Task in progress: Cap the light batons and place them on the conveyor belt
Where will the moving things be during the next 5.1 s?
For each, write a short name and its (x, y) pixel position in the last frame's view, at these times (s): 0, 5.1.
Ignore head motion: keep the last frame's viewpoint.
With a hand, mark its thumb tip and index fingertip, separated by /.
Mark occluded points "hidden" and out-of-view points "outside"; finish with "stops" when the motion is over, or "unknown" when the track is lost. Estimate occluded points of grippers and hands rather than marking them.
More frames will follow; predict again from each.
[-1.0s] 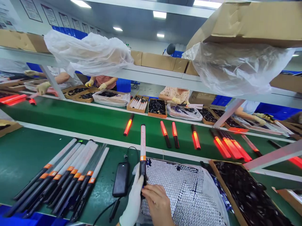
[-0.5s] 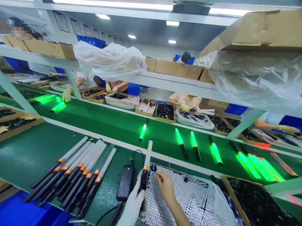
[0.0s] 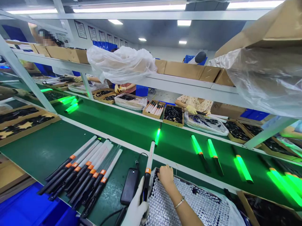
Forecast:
right hand: (160, 173)/(160, 172) (251, 200)/(246, 195)

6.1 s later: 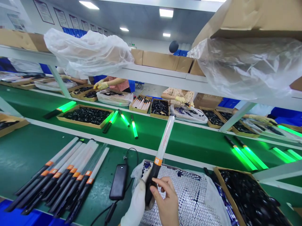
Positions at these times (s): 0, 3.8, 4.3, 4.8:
light baton with black handle: hidden (96, 120) (106, 124) (106, 124)
light baton with black handle: (90, 181) (90, 181) (90, 181) (98, 186)

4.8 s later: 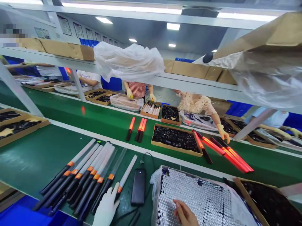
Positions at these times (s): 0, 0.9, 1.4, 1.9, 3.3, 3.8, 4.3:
light baton with black handle: (120, 188) (123, 178) (135, 172) (146, 167) hidden (150, 167) (150, 169)
small blue battery: hidden hidden hidden hidden hidden (167, 170) (147, 192)
right hand: (177, 201)/(172, 201) (167, 174)/(165, 172) (148, 220)/(142, 209) (138, 212)/(136, 214) (167, 166)/(166, 165) (165, 172)/(165, 170) (144, 196)/(147, 187)

